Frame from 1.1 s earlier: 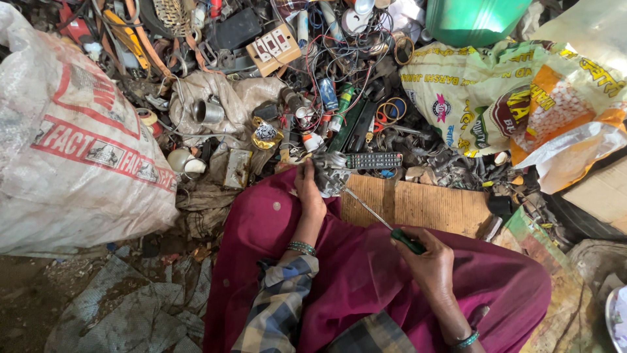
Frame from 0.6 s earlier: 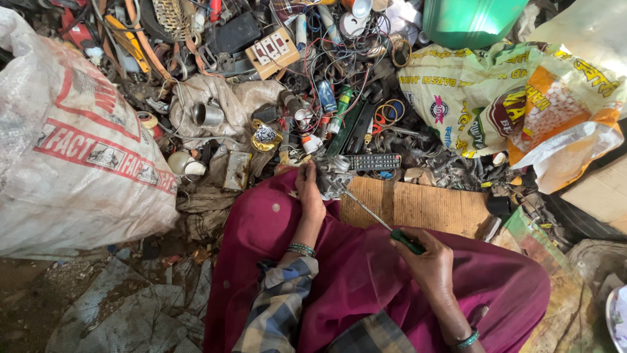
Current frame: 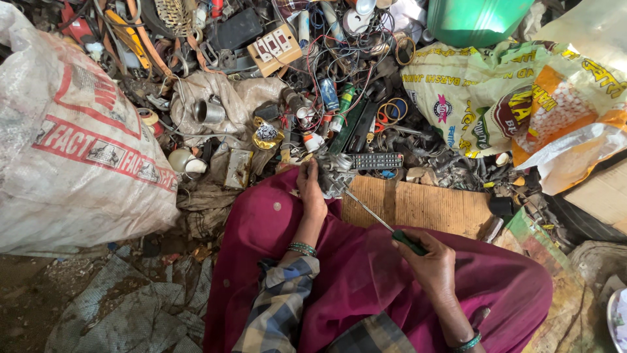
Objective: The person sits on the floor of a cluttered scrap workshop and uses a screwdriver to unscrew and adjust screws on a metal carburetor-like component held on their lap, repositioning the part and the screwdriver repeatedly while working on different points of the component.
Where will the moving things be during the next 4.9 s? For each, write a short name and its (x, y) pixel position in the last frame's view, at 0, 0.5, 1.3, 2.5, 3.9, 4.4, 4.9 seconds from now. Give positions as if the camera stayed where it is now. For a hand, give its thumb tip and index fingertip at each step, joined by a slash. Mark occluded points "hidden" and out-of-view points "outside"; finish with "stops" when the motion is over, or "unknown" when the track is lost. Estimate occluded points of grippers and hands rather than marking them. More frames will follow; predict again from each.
metal carburetor-like component: (334, 175) (335, 174) (339, 176) (342, 179) (347, 186) (325, 173) (321, 157)
green-handled screwdriver: (391, 229) (391, 229) (391, 230) (390, 231) (404, 215) (395, 187) (353, 210)
left hand: (311, 159)/(316, 166) (311, 158)/(317, 164) (322, 158)/(324, 167) (327, 160)/(327, 162) (331, 164)/(337, 166) (302, 166)/(304, 167) (306, 156)/(304, 159)
right hand: (397, 243)/(403, 231) (396, 242)/(403, 231) (398, 242)/(410, 234) (393, 242)/(408, 244) (410, 227)/(409, 227) (394, 196)/(391, 188) (374, 138)/(376, 136)

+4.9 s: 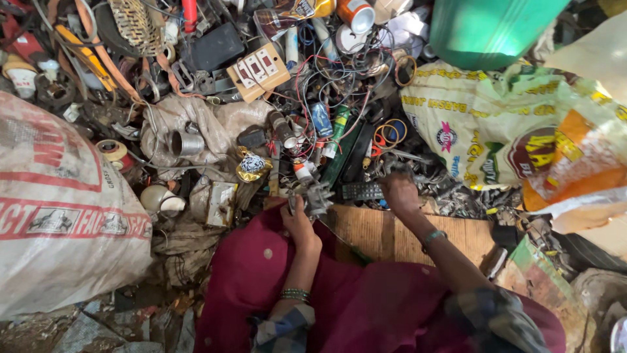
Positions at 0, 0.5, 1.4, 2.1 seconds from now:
metal carburetor-like component: (313, 199) (307, 192) (321, 206) (334, 227)
small whitish metal piece: hidden hidden (433, 207) (402, 281)
left hand: (297, 197)/(295, 198) (302, 194)/(300, 197) (316, 211)/(295, 205) (395, 287)/(403, 273)
right hand: (373, 180)/(375, 176) (364, 171)/(378, 166) (442, 215)/(438, 216) (404, 274)/(394, 268)

